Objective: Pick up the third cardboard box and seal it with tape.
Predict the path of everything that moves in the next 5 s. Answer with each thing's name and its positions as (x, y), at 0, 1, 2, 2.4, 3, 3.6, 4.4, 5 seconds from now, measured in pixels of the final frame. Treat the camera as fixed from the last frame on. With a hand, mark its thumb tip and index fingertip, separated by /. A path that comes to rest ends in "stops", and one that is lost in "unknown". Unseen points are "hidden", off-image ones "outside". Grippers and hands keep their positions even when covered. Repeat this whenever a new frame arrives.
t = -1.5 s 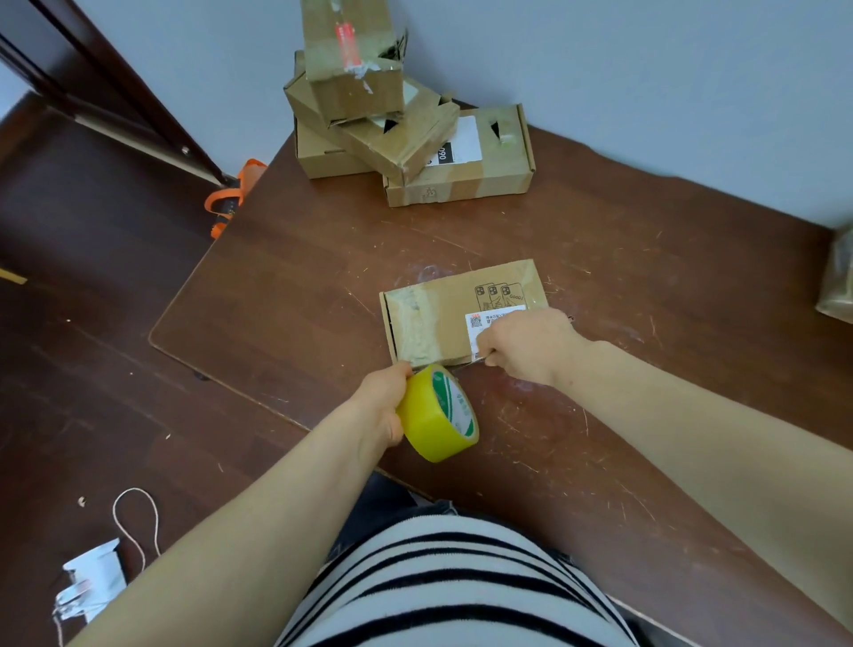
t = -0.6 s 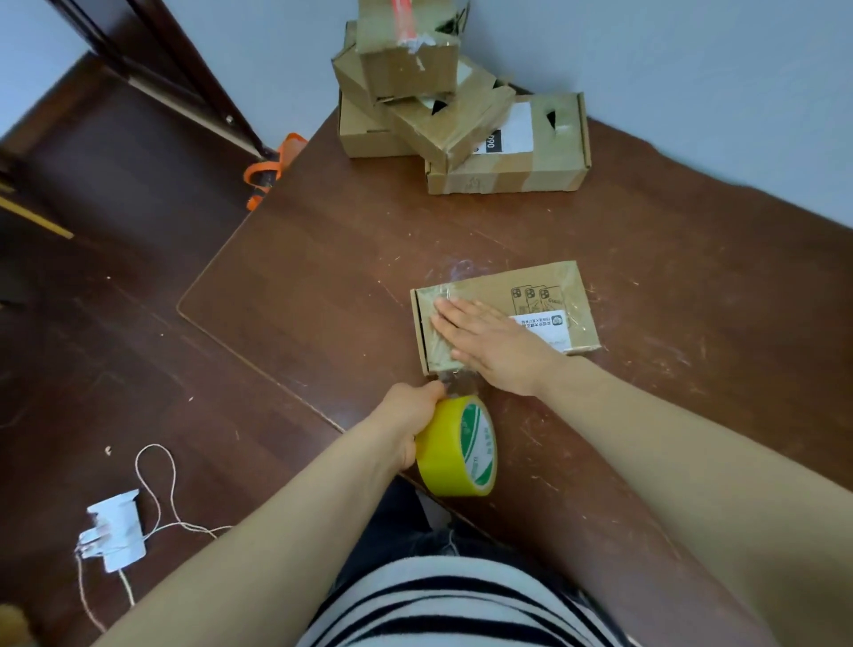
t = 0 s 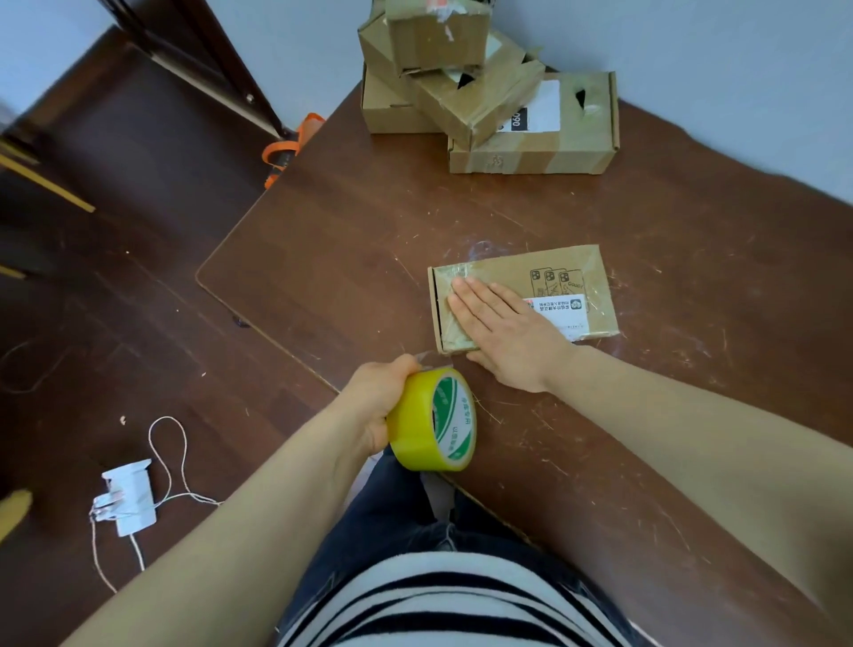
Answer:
yellow tape roll: (432, 420) (420, 399) (470, 335) (474, 313) (487, 301) (500, 300) (494, 295) (367, 246)
left hand: (426, 367)/(431, 379) (412, 339)/(415, 347) (472, 286)/(457, 228) (491, 230)/(483, 255) (504, 218)/(504, 257) (504, 221)/(510, 256) (494, 246)/(490, 248) (378, 242)/(349, 130)
right hand: (470, 351)/(463, 300) (478, 327)/(449, 292) (492, 276)/(487, 276) (498, 257)/(492, 250) (531, 249)/(543, 226) (529, 251)/(531, 232) (513, 241)/(520, 242) (419, 269)/(443, 225)

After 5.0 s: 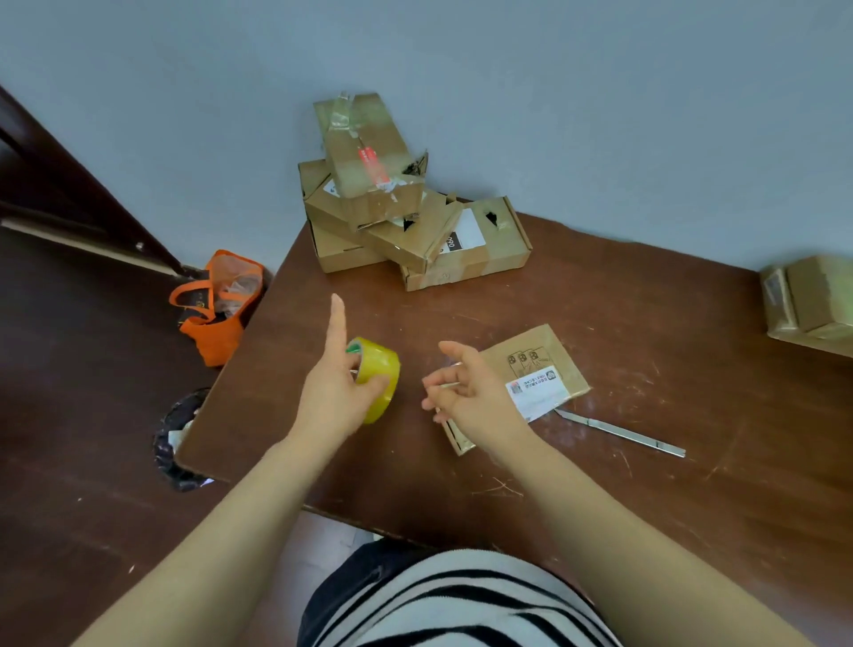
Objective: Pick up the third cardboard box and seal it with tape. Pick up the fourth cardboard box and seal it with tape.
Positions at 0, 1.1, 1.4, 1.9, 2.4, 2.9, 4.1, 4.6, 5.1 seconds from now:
yellow tape roll: (372, 379) (334, 374) stops
flat cardboard box with white label and printed symbols: (513, 387) (508, 383) (610, 375) (821, 355) outside outside outside stops
cardboard box with red sticker: (368, 160) (368, 160) (368, 160) (368, 160) (368, 160) (368, 160) (368, 160) (368, 160) (390, 133)
left hand: (389, 375)/(345, 290) (485, 452)/(445, 377) (584, 442)/(518, 350) (768, 359)/(774, 335) outside outside (614, 300)/(571, 264) (333, 204)/(301, 188) (405, 184)/(383, 172)
right hand: (433, 389)/(438, 344) (550, 386)/(564, 368) (651, 366)/(649, 350) outside outside outside (703, 296)/(696, 283) (428, 178)/(437, 167) (437, 155)/(449, 169)

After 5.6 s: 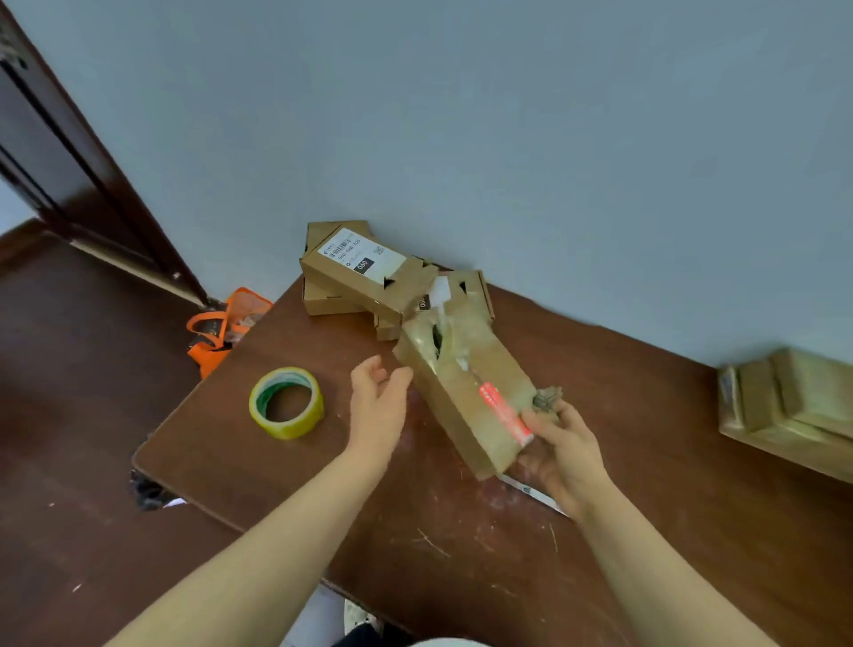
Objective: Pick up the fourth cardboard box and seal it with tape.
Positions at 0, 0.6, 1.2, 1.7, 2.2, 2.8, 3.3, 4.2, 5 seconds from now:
cardboard box with red sticker: (469, 387) (415, 484) (414, 477) stops
left hand: (406, 367)/(384, 353) (345, 503)/(352, 484) (449, 517)/(398, 421) (466, 514)/(444, 409) (465, 507)/(462, 413) (481, 506)/(481, 425) (480, 503)/(487, 434) (460, 537)/(469, 456) (481, 504)/(479, 436)
right hand: (519, 423)/(526, 405) (473, 461)/(479, 431) (459, 467)/(477, 389) (460, 468)/(462, 416) (453, 507)/(479, 414) (471, 533)/(474, 415) (474, 531)/(475, 417) stops

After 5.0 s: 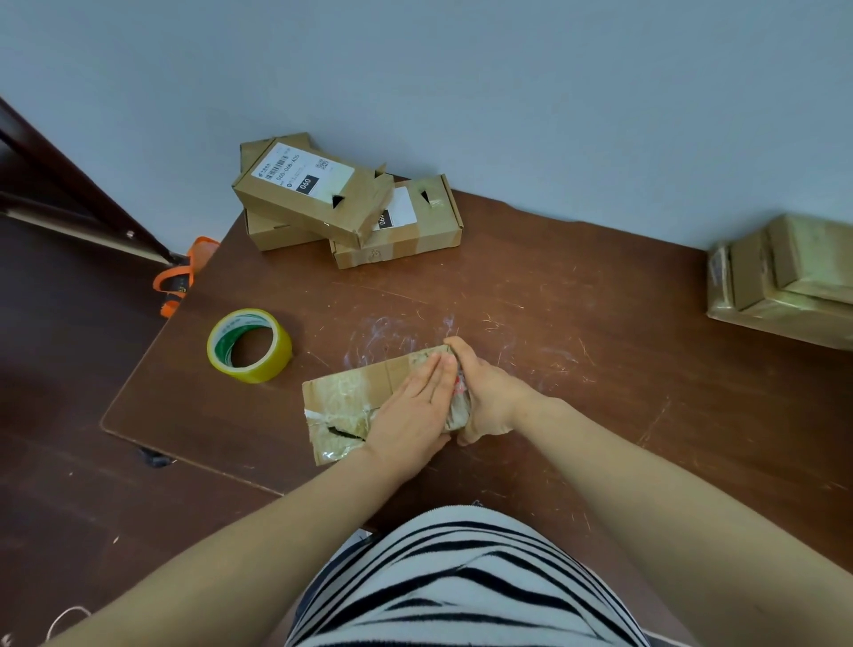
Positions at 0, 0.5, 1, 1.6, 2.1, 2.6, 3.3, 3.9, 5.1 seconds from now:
left hand: (460, 419)/(450, 351) (447, 449)/(442, 374) (330, 445)/(303, 402) (344, 425)/(318, 417) (343, 427)/(317, 417) (334, 423)/(315, 416) (335, 424)/(320, 417) (449, 426)/(412, 346) (460, 436)/(438, 345)
right hand: (461, 443)/(446, 335) (460, 446)/(449, 333) (418, 442)/(409, 335) (377, 451)/(361, 422) (381, 448)/(348, 415) (386, 445)/(347, 417) (385, 444)/(345, 415) (470, 363)/(445, 333) (452, 394)/(448, 372)

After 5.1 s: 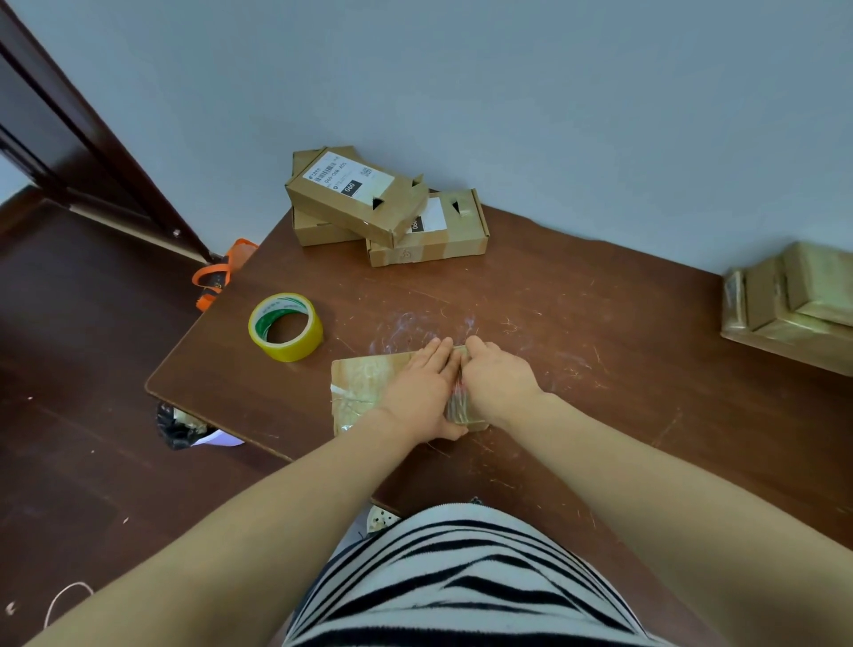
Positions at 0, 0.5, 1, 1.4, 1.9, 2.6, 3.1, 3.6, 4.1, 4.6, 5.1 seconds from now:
yellow tape roll: (285, 327) (285, 327) (285, 327) (285, 327) (285, 327) (286, 323) (379, 261) (457, 266) (468, 279) (467, 290) (461, 287)
left hand: (474, 422)/(460, 336) (473, 422)/(458, 335) (471, 422)/(456, 333) (471, 423)/(458, 336) (477, 432)/(460, 337) (305, 334)/(299, 329) (345, 251)/(363, 251) (394, 256)/(432, 253) (411, 250)/(425, 265) (419, 258)/(431, 271) (414, 247)/(426, 261)
right hand: (469, 381)/(467, 362) (472, 380)/(464, 363) (481, 376)/(472, 351) (484, 372)/(477, 357) (488, 364)/(473, 349) (429, 436)/(407, 333) (465, 297)/(458, 268) (461, 291)/(463, 269) (474, 317)/(489, 275) (450, 321)/(474, 285) (455, 290)/(454, 287)

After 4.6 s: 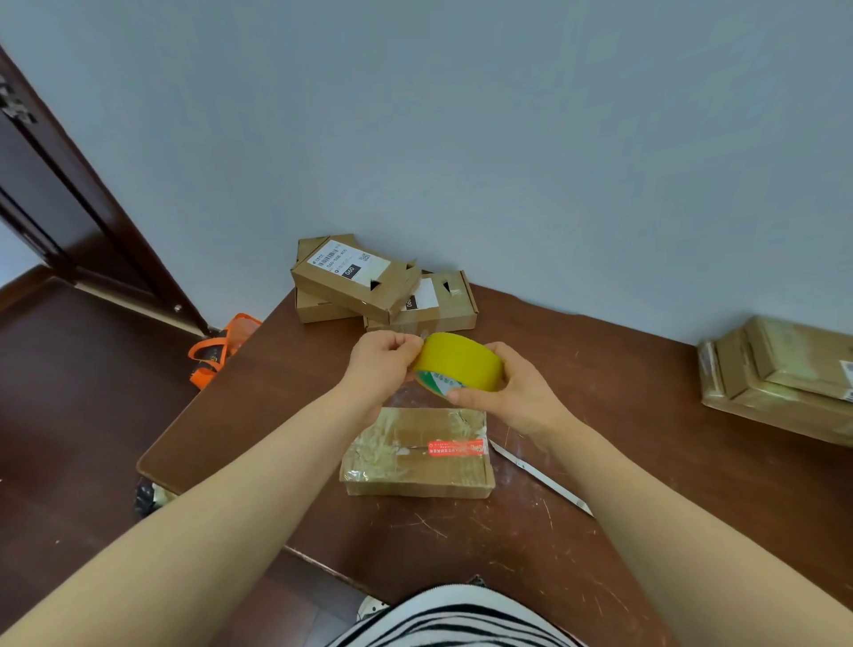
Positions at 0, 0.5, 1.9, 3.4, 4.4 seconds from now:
yellow tape roll: (458, 367) (454, 365) (578, 429) (754, 613) (754, 613)
slim metal knife: (540, 476) (540, 476) (540, 476) (540, 476) (613, 536)
left hand: (414, 338)/(426, 350) (410, 328)/(420, 341) (540, 382)/(546, 402) (530, 530)/(535, 534) (533, 521)/(538, 542)
right hand: (444, 397)/(465, 363) (448, 369)/(447, 366) (618, 428)/(598, 444) (598, 596)/(600, 533) (613, 535)/(608, 551)

